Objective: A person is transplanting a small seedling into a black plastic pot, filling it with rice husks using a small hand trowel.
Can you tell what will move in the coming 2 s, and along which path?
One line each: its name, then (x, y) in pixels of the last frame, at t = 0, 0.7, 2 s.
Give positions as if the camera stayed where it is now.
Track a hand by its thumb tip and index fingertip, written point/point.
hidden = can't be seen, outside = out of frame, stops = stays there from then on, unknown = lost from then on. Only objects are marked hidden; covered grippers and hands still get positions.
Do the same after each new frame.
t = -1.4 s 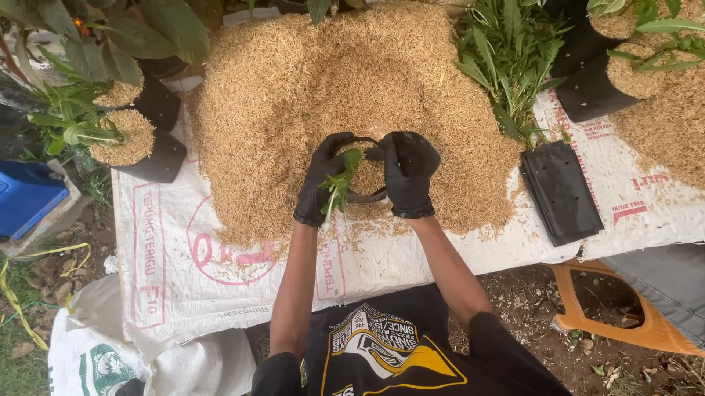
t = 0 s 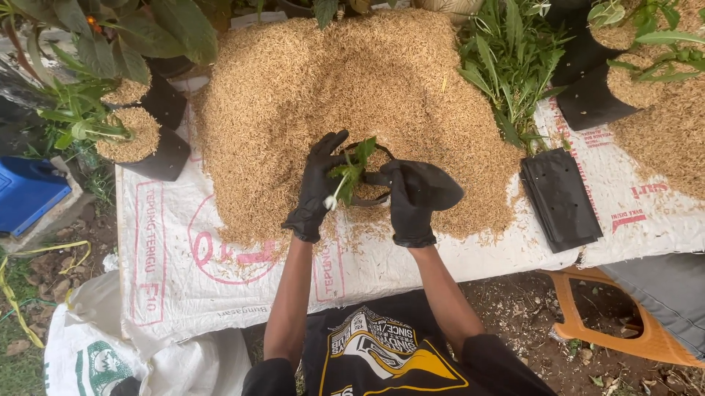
small black hand trowel: (430, 185) (416, 194) (396, 188)
right hand: (395, 172)/(400, 167) (380, 176)/(382, 171) (382, 181)/(389, 169)

